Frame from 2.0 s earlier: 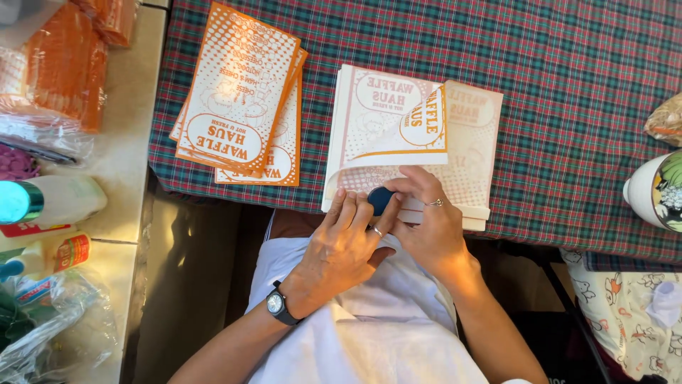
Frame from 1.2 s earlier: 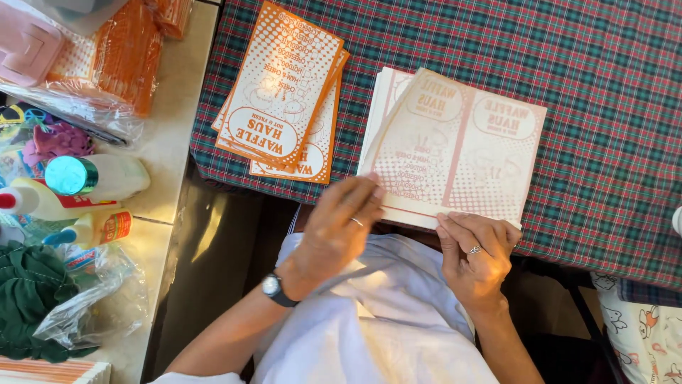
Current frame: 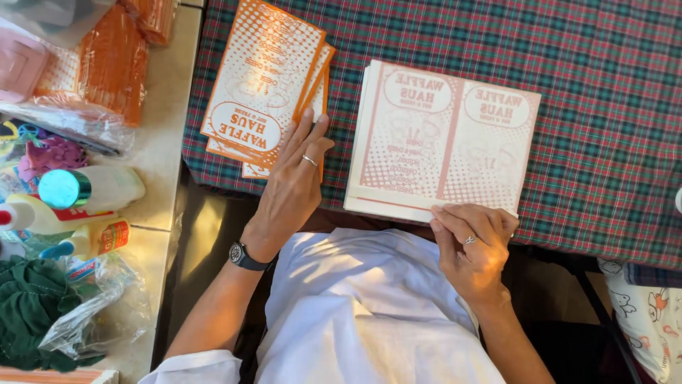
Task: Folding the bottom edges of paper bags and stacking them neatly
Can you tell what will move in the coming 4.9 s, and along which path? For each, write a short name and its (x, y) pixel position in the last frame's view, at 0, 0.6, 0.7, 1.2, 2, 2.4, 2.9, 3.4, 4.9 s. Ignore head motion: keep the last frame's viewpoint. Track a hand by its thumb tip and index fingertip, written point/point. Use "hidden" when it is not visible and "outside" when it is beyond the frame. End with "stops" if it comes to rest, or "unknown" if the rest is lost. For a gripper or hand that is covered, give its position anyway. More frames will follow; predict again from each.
Waffle Haus printed paper bag sheet: (448, 144) (452, 146) (454, 145) (434, 146) (439, 126) (440, 125) (435, 123) (435, 122) (440, 124)
left hand: (321, 151)/(332, 142) (354, 193)/(348, 201) (359, 193)/(353, 200) (374, 198)/(400, 183) (430, 207)/(428, 212) (475, 210)/(460, 207) (474, 202)/(455, 197) (470, 201)/(452, 198) (394, 195)/(374, 195)
right hand: (434, 218)/(434, 213) (433, 214)/(438, 210) (428, 210)/(438, 209) (448, 209)/(437, 218) (487, 217)/(488, 216) (489, 209)/(489, 213) (493, 207)/(496, 210) (489, 207)/(494, 211) (448, 235)/(450, 213)

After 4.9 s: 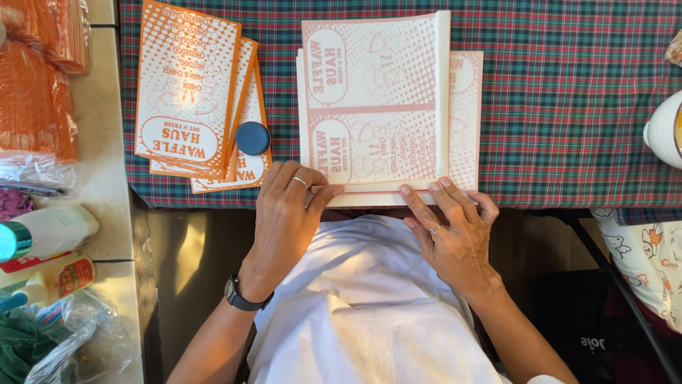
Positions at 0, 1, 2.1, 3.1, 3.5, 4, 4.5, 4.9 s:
small round blue-lidded jar: (252, 138) (252, 138) (252, 138) (283, 184) (286, 184) (289, 189) (300, 190) (357, 191)
left hand: (342, 187)/(321, 190) (329, 183)/(312, 192) (341, 208)/(354, 190) (307, 191)/(299, 169) (310, 188)/(301, 169) (314, 193)/(306, 176) (327, 189)/(319, 171) (374, 191)/(370, 178)
right hand: (407, 217)/(403, 194) (410, 207)/(399, 191) (410, 209)/(383, 196) (423, 210)/(389, 194) (445, 213)/(419, 183) (453, 215)/(433, 179) stops

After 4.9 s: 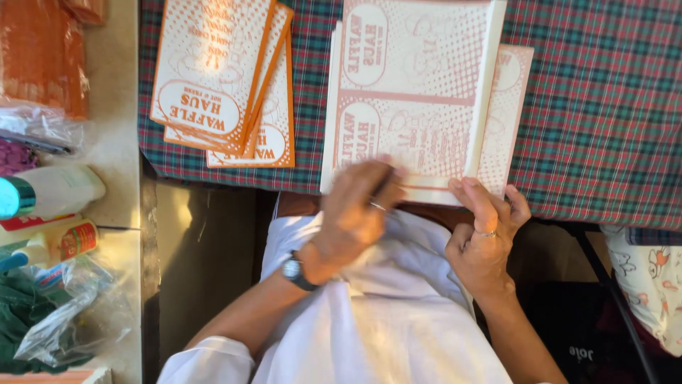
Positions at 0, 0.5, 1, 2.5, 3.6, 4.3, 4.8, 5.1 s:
small round blue-lidded jar: (382, 183) (440, 197) (322, 163) (475, 180) (575, 94) stops
Waffle Haus printed paper bag sheet: (413, 94) (413, 95) (417, 99) (405, 111) (406, 179) (398, 209) (387, 216) (386, 217)
left hand: (401, 186)/(400, 172) (465, 199)/(466, 187) (345, 169)/(341, 156) (429, 228)/(448, 211) (476, 270)/(481, 261) (458, 184)/(460, 169) (425, 165)/(412, 156) (414, 181)/(406, 170)
right hand: (479, 219)/(467, 180) (483, 216)/(471, 176) (479, 214)/(468, 178) (449, 178)/(469, 167) (474, 165)/(475, 143) (491, 192)/(459, 195) (457, 241)/(459, 238) (452, 236)/(456, 234)

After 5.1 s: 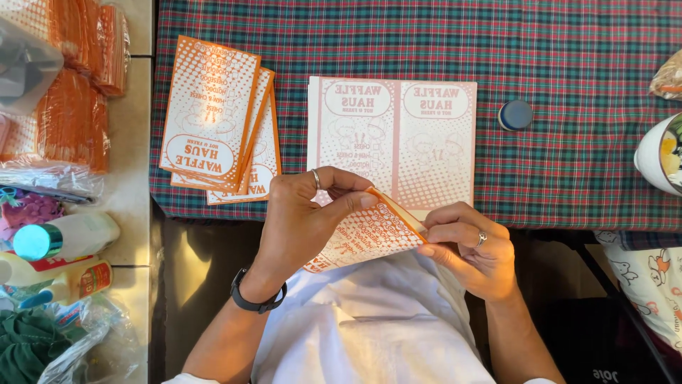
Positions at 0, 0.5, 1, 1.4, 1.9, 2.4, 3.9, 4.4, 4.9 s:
small round blue-lidded jar: (515, 115) (515, 115) (515, 115) (515, 115) (515, 115) (515, 115) (426, 206) (425, 120) (471, 199)
Waffle Haus printed paper bag sheet: (357, 231) (365, 230) (417, 111) (390, 150) stops
left hand: (374, 197)/(367, 190) (375, 204)/(370, 197) (383, 220)/(397, 208) (356, 215)/(358, 215) (364, 212)/(362, 214) (361, 206)/(376, 188) (357, 208)/(389, 201) (360, 212)/(376, 177) (364, 209)/(375, 174)
right hand: (418, 244)/(421, 242) (407, 237)/(418, 223) (471, 201)/(469, 201) (413, 213)/(407, 218) (411, 216)/(409, 219) (479, 137)/(482, 140) (412, 208)/(422, 198) (406, 123)/(416, 113) (452, 201)/(463, 188)

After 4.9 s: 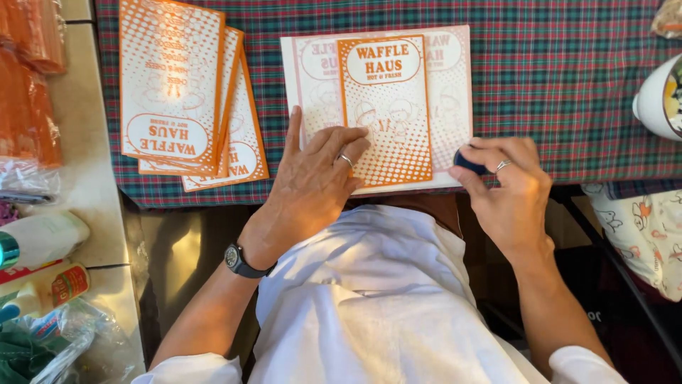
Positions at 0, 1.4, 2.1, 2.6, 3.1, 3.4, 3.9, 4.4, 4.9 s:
small round blue-lidded jar: (471, 161) (542, 139) stops
Waffle Haus printed paper bag sheet: (385, 112) (390, 110) (394, 149) (175, 90) (196, 73) (202, 80) (196, 96) stops
stack of folded orange paper bags: (183, 93) (183, 93) (183, 93) (183, 93) (204, 91) (209, 96) (200, 90) stops
left hand: (357, 181)/(367, 142) (371, 212)/(375, 150) (345, 202)/(359, 173) (118, 21)/(119, 37) (259, 93)/(145, 27) (260, 93)/(150, 35) (341, 199)/(288, 129) (330, 193)/(298, 135) (331, 194)/(297, 131)
right hand: (451, 164)/(463, 150) (635, 112)/(651, 101) unknown

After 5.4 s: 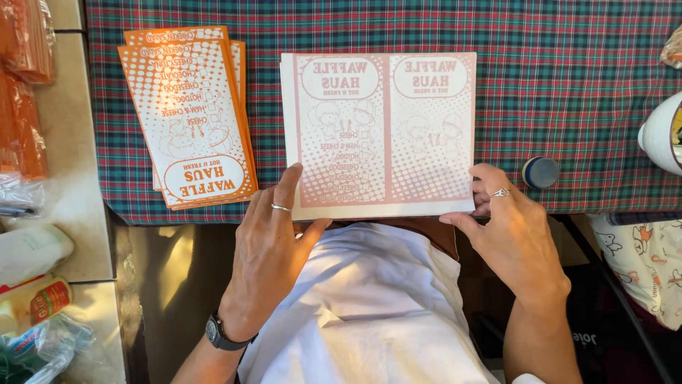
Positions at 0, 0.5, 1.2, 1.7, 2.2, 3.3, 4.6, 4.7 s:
Waffle Haus printed paper bag sheet: (384, 135) (389, 133) (392, 130) (392, 131) (392, 132) (397, 126) stops
left hand: (325, 218)/(295, 168) (325, 223)/(294, 174) (316, 222)/(301, 202) (313, 219)/(303, 202) (314, 219)/(302, 206) (317, 213)/(309, 204) stops
right hand: (446, 222)/(469, 176) (441, 226)/(469, 179) (446, 214)/(467, 198) (447, 216)/(469, 196) (454, 279)/(445, 276) (376, 208)/(381, 201) (379, 198)/(381, 199) (379, 199)/(381, 200)

